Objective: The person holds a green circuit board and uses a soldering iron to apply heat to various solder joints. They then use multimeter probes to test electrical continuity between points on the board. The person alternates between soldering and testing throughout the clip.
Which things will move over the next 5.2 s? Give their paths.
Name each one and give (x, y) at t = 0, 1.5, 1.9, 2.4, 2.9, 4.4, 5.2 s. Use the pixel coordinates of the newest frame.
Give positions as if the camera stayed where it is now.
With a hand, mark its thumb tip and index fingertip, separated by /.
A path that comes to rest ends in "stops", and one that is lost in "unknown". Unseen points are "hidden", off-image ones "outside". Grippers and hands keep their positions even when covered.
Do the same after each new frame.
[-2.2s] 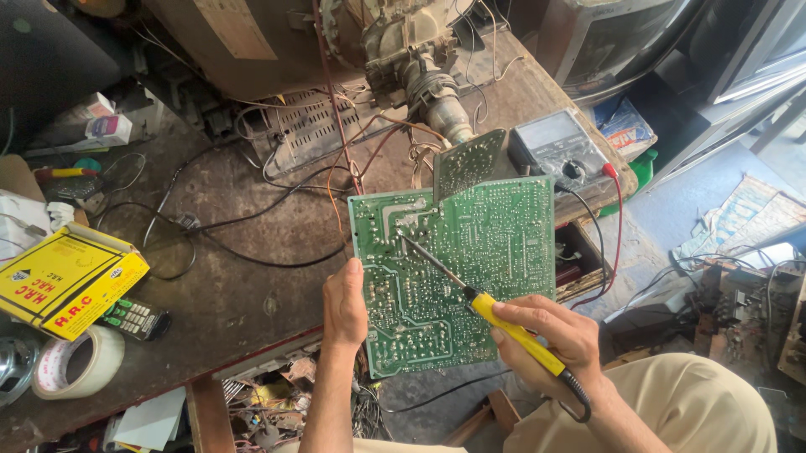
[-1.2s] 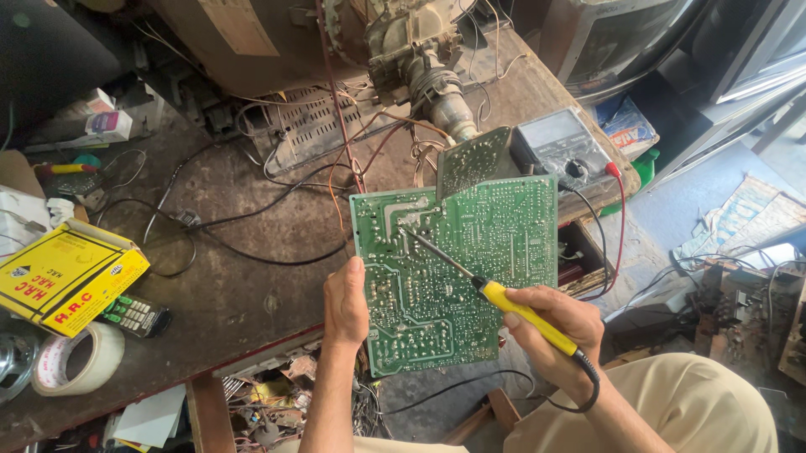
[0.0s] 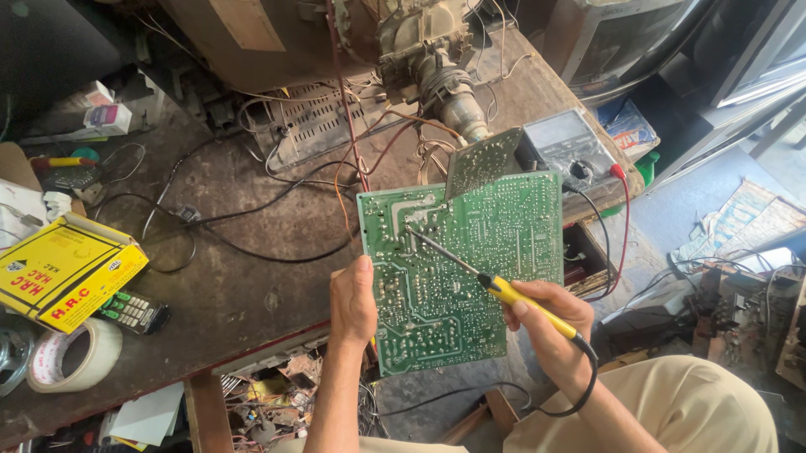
yellow-handled soldering iron: (500, 289) (498, 291) (498, 290) (488, 303) (482, 311) (497, 296) (491, 294)
left hand: (361, 260)/(379, 274) (360, 258)/(368, 285) stops
right hand: (521, 306)/(516, 285) (518, 308)/(512, 287) (522, 301)/(511, 285) (500, 322)/(501, 302) (497, 336)/(493, 314) (513, 314)/(514, 295) (513, 307)/(504, 291)

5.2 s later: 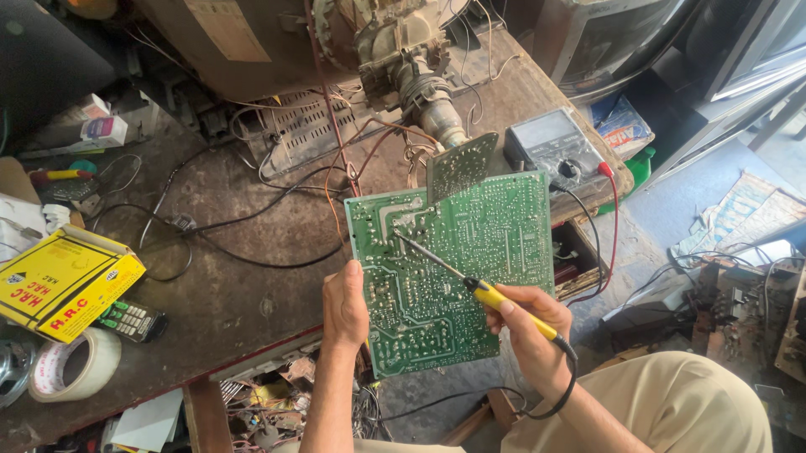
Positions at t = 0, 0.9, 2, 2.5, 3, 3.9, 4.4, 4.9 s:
right hand: (507, 305)/(499, 290) (510, 311)/(506, 293) (506, 310)/(501, 292) (506, 309)/(500, 291) (503, 328)/(504, 304) (499, 323)/(499, 296) (504, 318)/(506, 293) (507, 306)/(508, 288)

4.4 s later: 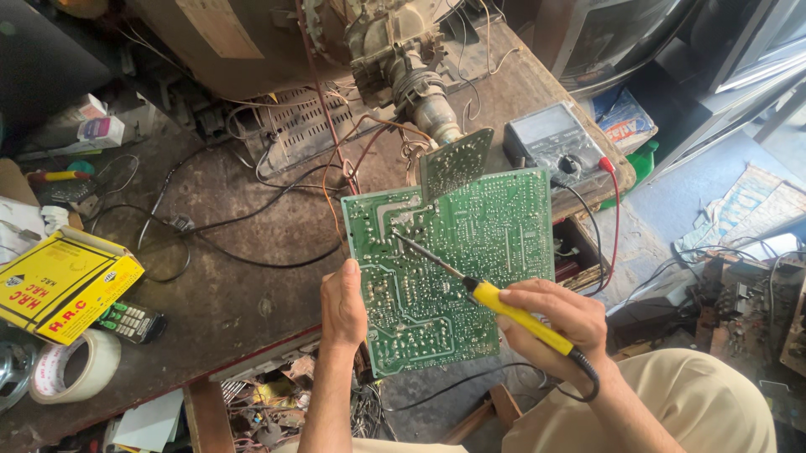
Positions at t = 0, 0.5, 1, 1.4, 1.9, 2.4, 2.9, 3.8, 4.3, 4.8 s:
yellow-handled soldering iron: (486, 294) (490, 286) (491, 285) (497, 284) (489, 286) (488, 288) (490, 287) (490, 287) (507, 294) (661, 269)
left hand: (348, 262)/(365, 285) (348, 261)/(361, 288) (349, 260)/(365, 285) (348, 260)/(361, 288) (347, 260)/(366, 283) (347, 261)/(370, 278) (347, 259)/(367, 281) (347, 260)/(368, 279) (348, 256)/(365, 280) (347, 255)/(371, 249)
right hand: (505, 316)/(506, 291) (508, 304)/(508, 285) (515, 292)/(503, 282) (522, 295)/(512, 279) (514, 293)/(502, 283) (512, 298)/(503, 284) (516, 295)/(504, 282) (515, 296)/(503, 283) (540, 312)/(528, 297) (695, 343)/(690, 285)

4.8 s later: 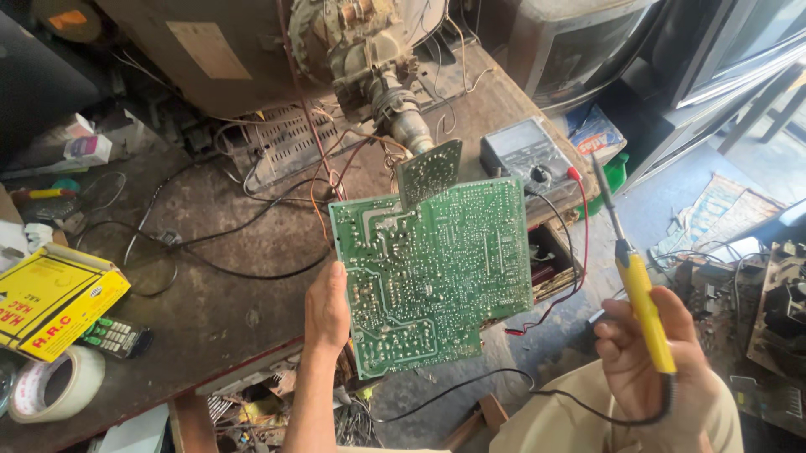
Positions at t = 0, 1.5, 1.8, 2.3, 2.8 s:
left hand: (336, 264)/(359, 258) (329, 268)/(361, 273) (311, 267)/(346, 254) (322, 259)/(317, 238) (334, 255)/(325, 228)
right hand: (665, 340)/(659, 286) (452, 291)/(451, 283) (514, 299)/(513, 294) (551, 240)/(544, 220) (532, 251)/(523, 229)

